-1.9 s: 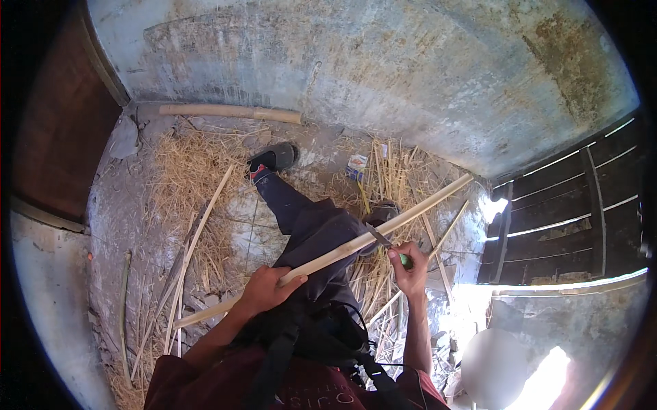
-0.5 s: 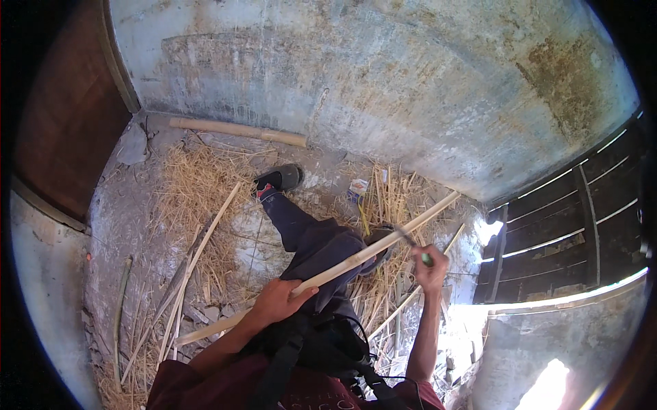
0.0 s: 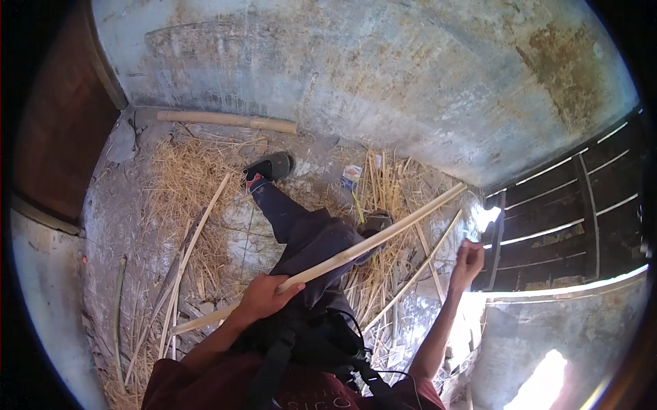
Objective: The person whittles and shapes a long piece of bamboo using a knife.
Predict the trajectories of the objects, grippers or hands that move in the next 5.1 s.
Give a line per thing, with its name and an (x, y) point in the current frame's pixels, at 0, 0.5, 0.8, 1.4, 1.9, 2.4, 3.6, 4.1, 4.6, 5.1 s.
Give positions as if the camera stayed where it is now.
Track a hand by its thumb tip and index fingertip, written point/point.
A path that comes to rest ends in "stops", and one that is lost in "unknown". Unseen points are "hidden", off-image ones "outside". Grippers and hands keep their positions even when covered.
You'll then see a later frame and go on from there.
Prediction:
green-handled knife: (469, 242) (380, 244) (380, 246) (421, 234) (454, 245) (380, 248) (445, 243) (377, 252) (380, 246) (449, 223)
right hand: (465, 244)/(464, 249) (381, 253)/(386, 253) (380, 254)/(387, 254) (421, 235)/(423, 242) (454, 247)/(453, 256) (381, 254)/(388, 258) (442, 247)/(443, 253) (378, 258)/(382, 263) (382, 253)/(388, 255) (449, 226)/(451, 237)

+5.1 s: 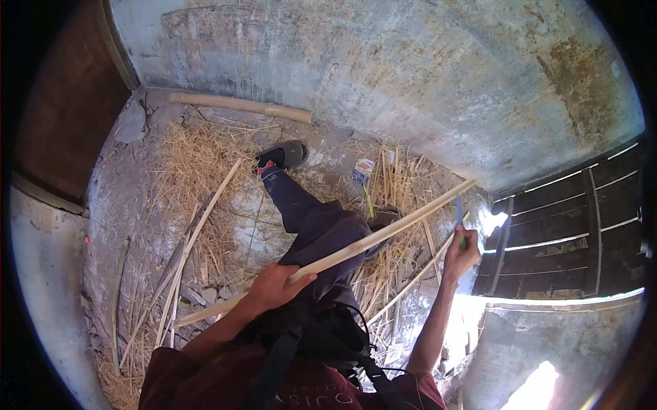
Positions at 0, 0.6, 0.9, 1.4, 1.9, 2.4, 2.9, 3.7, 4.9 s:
long split bamboo strip: (332, 260) (333, 258) (333, 259) (333, 259) (334, 259) (333, 266) (331, 265) (340, 271) (368, 260)
green-handled knife: (461, 224) (428, 238) (401, 237) (449, 213) (441, 225) (439, 217) (466, 228) (470, 254) (462, 252)
left hand: (313, 278)/(298, 279) (309, 278)/(295, 279) (309, 279)/(294, 280) (314, 280)/(295, 280) (313, 280)/(298, 277) (312, 284)/(293, 281) (309, 285)/(290, 283) (306, 288)/(290, 280) (331, 277)/(333, 261)
right hand: (461, 228)/(461, 239) (428, 243)/(432, 246) (403, 243)/(407, 244) (449, 215)/(452, 222) (441, 235)/(448, 238) (440, 230)/(441, 227) (463, 232)/(463, 236) (461, 251)/(450, 245) (451, 245)/(445, 250)

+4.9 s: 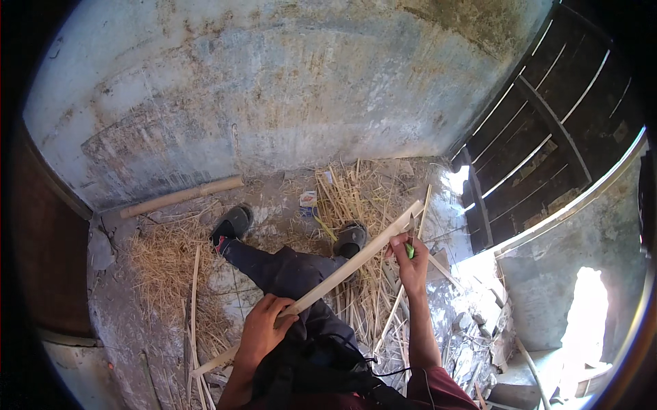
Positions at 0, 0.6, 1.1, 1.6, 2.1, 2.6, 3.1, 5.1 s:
long split bamboo strip: (320, 290) (307, 295) (276, 272) (287, 288) (304, 291) (305, 288) (308, 279) (302, 280)
green-handled knife: (410, 238) (415, 236) (413, 250) (399, 237) (317, 290) (314, 288) (330, 258) (307, 280)
left hand: (298, 318)/(291, 304) (295, 314)/(290, 305) (268, 305)/(266, 298) (280, 315)/(282, 305) (299, 314)/(298, 299) (301, 307)/(297, 303) (299, 304)/(295, 301) (295, 308)/(292, 310)
right hand: (394, 238)/(392, 245) (405, 239)/(400, 244) (409, 253)/(420, 231) (403, 248)/(406, 239) (328, 301)/(332, 294) (325, 297)/(329, 294) (347, 268)/(348, 267) (314, 290)/(318, 282)

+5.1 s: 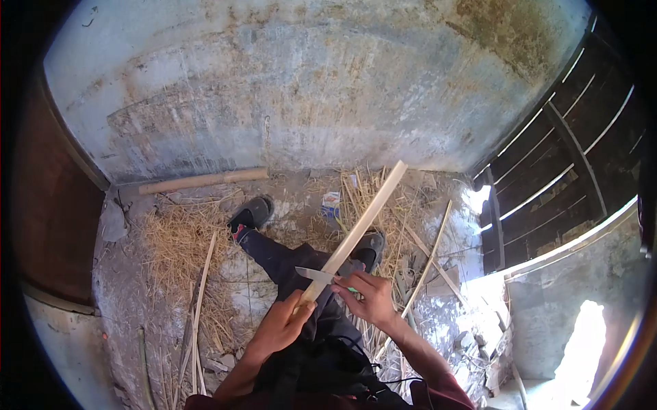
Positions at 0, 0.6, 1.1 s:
green-handled knife: (328, 279) (325, 274) (367, 242)
right hand: (334, 290)/(339, 282) (334, 283)/(339, 278) (374, 248)/(378, 247)

